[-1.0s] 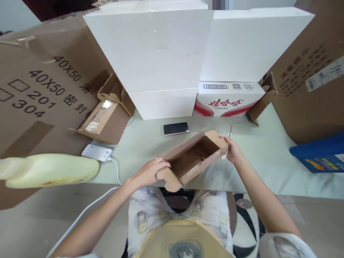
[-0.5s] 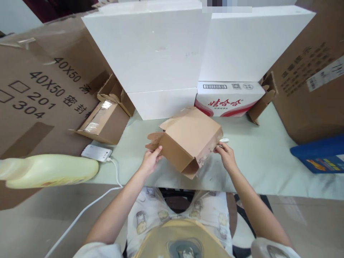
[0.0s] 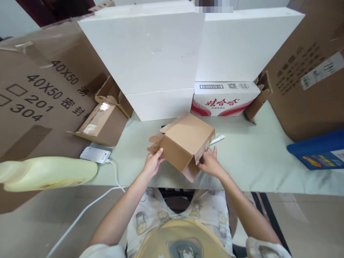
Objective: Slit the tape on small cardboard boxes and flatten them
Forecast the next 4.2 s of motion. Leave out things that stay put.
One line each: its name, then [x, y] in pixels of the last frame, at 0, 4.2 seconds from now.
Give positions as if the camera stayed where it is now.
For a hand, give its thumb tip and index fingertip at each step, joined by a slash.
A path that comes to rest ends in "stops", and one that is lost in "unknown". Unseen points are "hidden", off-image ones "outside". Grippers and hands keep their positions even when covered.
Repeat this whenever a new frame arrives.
white utility knife: [217, 140] [200, 146]
left hand: [164, 147]/[162, 147] [111, 122]/[112, 123]
right hand: [195, 163]/[194, 155] [197, 145]/[195, 146]

